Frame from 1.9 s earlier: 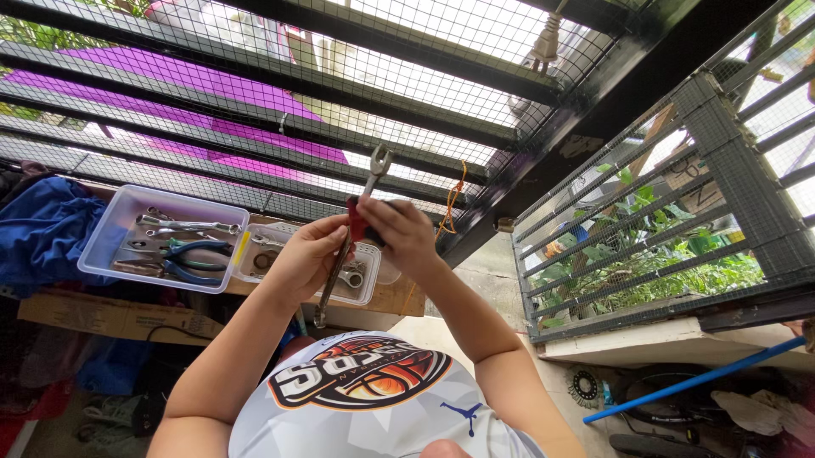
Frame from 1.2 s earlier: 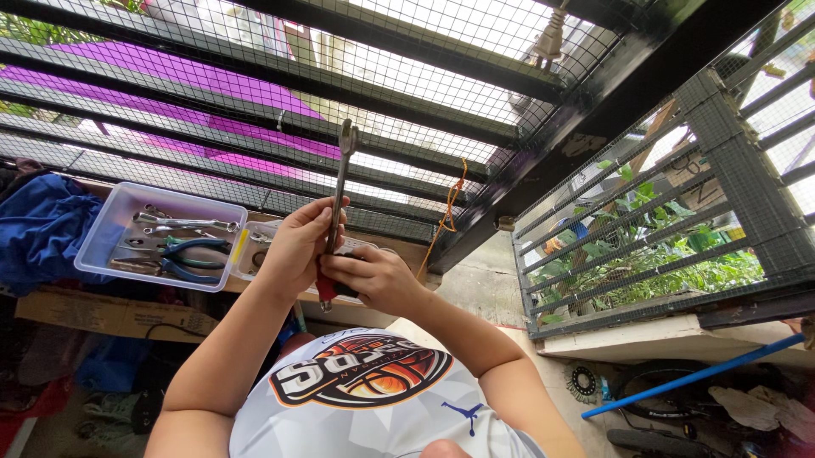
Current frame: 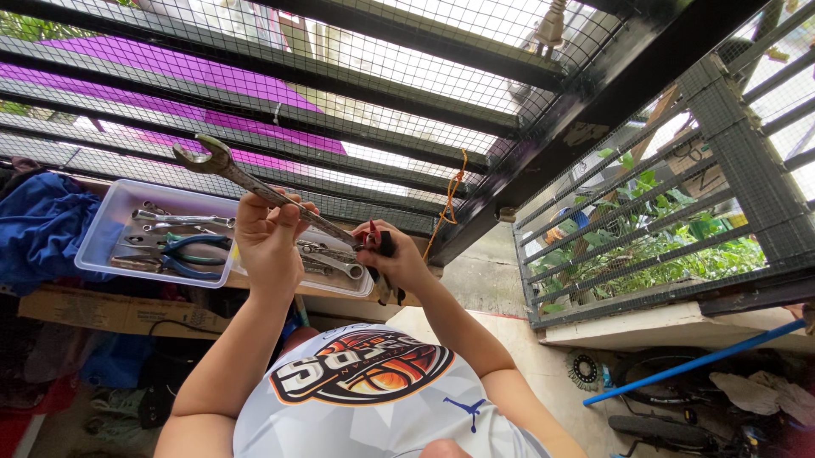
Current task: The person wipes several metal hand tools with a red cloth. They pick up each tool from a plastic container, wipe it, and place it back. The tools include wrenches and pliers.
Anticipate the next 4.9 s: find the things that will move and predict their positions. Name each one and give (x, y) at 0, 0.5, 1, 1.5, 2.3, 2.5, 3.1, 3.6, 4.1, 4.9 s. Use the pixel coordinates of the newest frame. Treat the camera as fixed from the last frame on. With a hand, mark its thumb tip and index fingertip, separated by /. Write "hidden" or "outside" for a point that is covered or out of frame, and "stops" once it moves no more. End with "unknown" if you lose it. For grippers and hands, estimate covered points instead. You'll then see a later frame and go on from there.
large combination wrench: (283, 204) (288, 215) (274, 211) (266, 222) (309, 223) (318, 225) (334, 230) (321, 244) (335, 237) (338, 242)
red and black cloth: (379, 252) (385, 262) (421, 241) (370, 237) (412, 238) (414, 237) (418, 222) (389, 225) (352, 231) (374, 231)
left hand: (293, 209)/(281, 199) (270, 197)/(278, 197) (261, 203)/(262, 201) (283, 221)/(277, 219) (297, 226)/(305, 211) (263, 220)/(291, 208) (279, 258)/(280, 244) (281, 270)/(280, 255) (283, 268)/(286, 258) (275, 251)/(288, 256)
right hand: (357, 259)/(356, 240) (369, 264)/(376, 246) (423, 217)/(410, 211) (359, 238)/(367, 221) (414, 223)/(408, 219) (417, 226)/(414, 222) (421, 208)/(421, 196) (392, 228)/(393, 209) (354, 238)/(355, 216) (375, 246)/(379, 219)

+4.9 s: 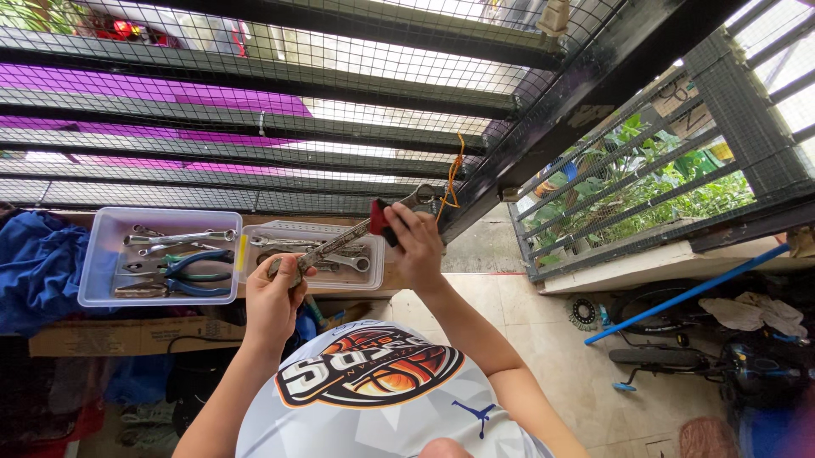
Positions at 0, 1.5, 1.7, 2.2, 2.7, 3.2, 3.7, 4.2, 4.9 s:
large combination wrench: (349, 235) (348, 228) (344, 227) (350, 224) (355, 223) (360, 221) (362, 221) (367, 222) (362, 243)
red and black cloth: (383, 220) (374, 220) (342, 247) (365, 222) (403, 210) (365, 233) (351, 231) (373, 226) (361, 252)
left hand: (289, 256)/(302, 257) (281, 249)/(297, 252) (282, 246)/(296, 247) (287, 242)/(300, 245) (286, 242)/(301, 244) (290, 241)/(304, 245) (298, 242)/(311, 245) (302, 244)/(316, 244) (336, 272)/(336, 255)
right hand: (385, 234)/(388, 208) (377, 237)/(379, 206) (359, 262)/(343, 235) (368, 244)/(367, 206) (402, 224)/(405, 192) (368, 248)/(365, 218) (365, 253)/(353, 216) (371, 238)/(376, 209) (370, 261)/(354, 233)

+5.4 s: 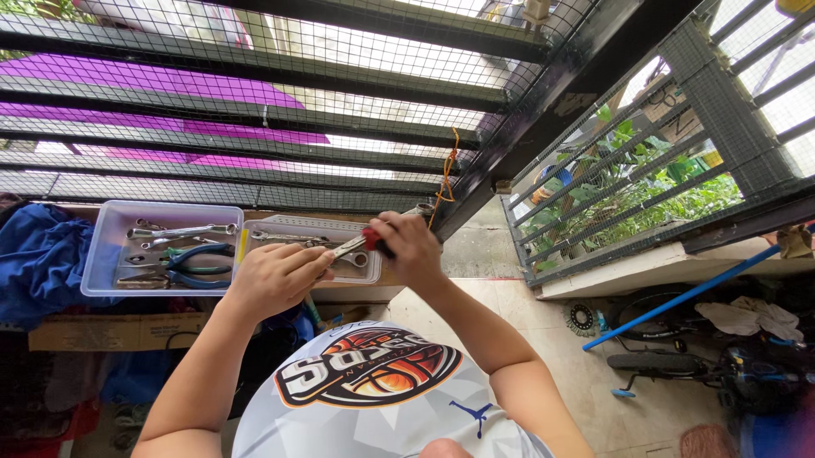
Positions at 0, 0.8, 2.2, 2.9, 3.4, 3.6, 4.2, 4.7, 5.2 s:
large combination wrench: (355, 242) (346, 245) (279, 249) (300, 242) (311, 238) (301, 244) (252, 248) (247, 206) (149, 176)
red and black cloth: (377, 239) (366, 237) (373, 255) (357, 200) (384, 191) (345, 206) (328, 255) (325, 256) (326, 232)
left hand: (328, 274)/(333, 254) (313, 270)/(330, 252) (295, 252)/(303, 233) (311, 260)/(318, 259) (309, 258)/(312, 254) (304, 259)/(304, 253) (270, 257)/(281, 250) (271, 223)/(277, 215) (275, 226)/(289, 223)
right hand: (375, 247)/(374, 221) (362, 248)/(362, 218) (364, 248)/(361, 245) (346, 190)/(344, 177) (374, 174)/(367, 176) (333, 209)/(332, 191) (317, 245)/(320, 247) (307, 245)/(305, 256) (318, 210)/(312, 218)

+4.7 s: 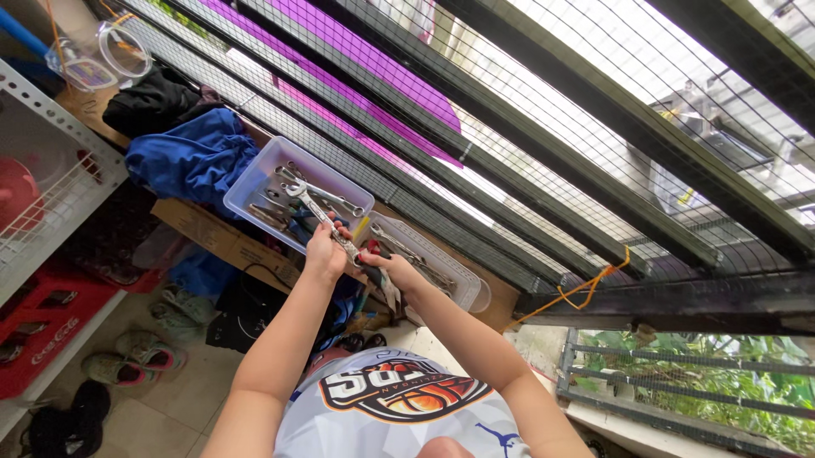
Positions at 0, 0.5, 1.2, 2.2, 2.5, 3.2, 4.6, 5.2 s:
large combination wrench: (330, 225) (234, 191) stops
red and black cloth: (378, 268) (381, 240) (409, 253) (404, 256) (401, 255) (416, 251) (421, 216) (418, 217)
small combination wrench: hidden hidden hidden hidden (343, 214) (345, 214) (383, 234) (400, 223)
left hand: (324, 215)/(332, 208) (330, 222)/(342, 218) (357, 231)/(354, 224) (331, 211)/(318, 199) (342, 206)/(329, 194) (353, 217)/(346, 201) (378, 248)/(388, 222) (387, 237)/(402, 211)
right hand: (363, 255)/(357, 263) (378, 216)/(369, 221) (408, 247)/(408, 237) (402, 248)/(399, 240) (399, 249)/(395, 241) (419, 240)/(404, 238) (424, 204)/(430, 188) (393, 226)/(413, 193)

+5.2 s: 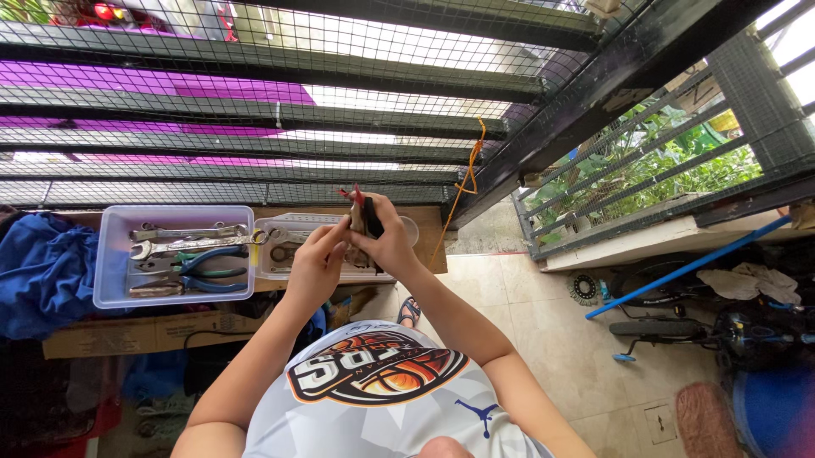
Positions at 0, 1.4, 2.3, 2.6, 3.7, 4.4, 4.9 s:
red and black cloth: (367, 216) (365, 205) (362, 193) (358, 204) (401, 204) (404, 213) (401, 215)
small combination wrench: (350, 226) (335, 228) (337, 231) (338, 237) (361, 229) stops
left hand: (342, 244)/(347, 215) (336, 243)/(340, 213) (341, 244)/(343, 215) (341, 246)/(346, 217) (349, 248)/(362, 250) stops
right hand: (345, 232)/(355, 195) (372, 224)/(359, 197) (369, 214)/(361, 184) (369, 220)/(358, 191) (395, 197)/(391, 185) (411, 195)/(390, 196) (395, 211)/(391, 206)

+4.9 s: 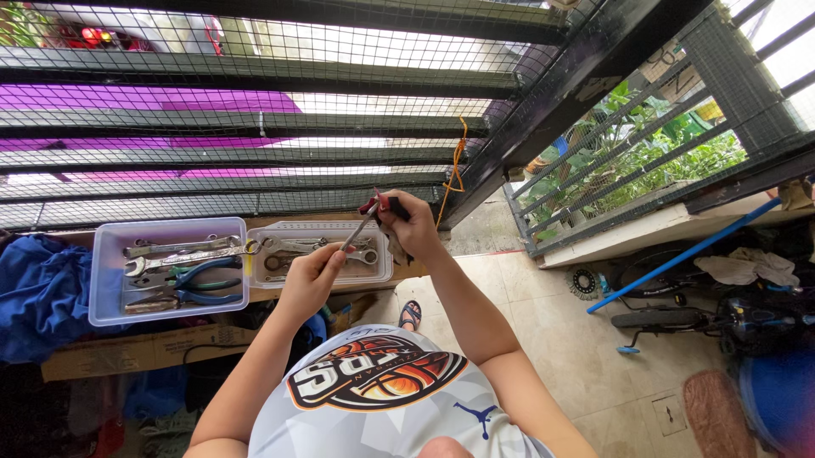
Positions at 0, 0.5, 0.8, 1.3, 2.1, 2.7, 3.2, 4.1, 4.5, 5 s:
red and black cloth: (388, 214) (383, 210) (397, 208) (386, 217) (405, 207) (388, 219) (405, 212) (395, 209) (368, 211) (375, 214)
small combination wrench: (357, 230) (351, 230) (355, 229) (353, 235) (349, 233) (347, 240) (344, 242) (353, 232) stops
right hand: (382, 211)/(378, 206) (370, 212)/(364, 199) (398, 190)/(376, 187) (370, 218)/(364, 208) (401, 192)/(387, 190) (374, 212)/(372, 209) (390, 200)/(388, 192) (385, 200)/(391, 188) (374, 226)/(370, 198) (376, 236)/(372, 201)

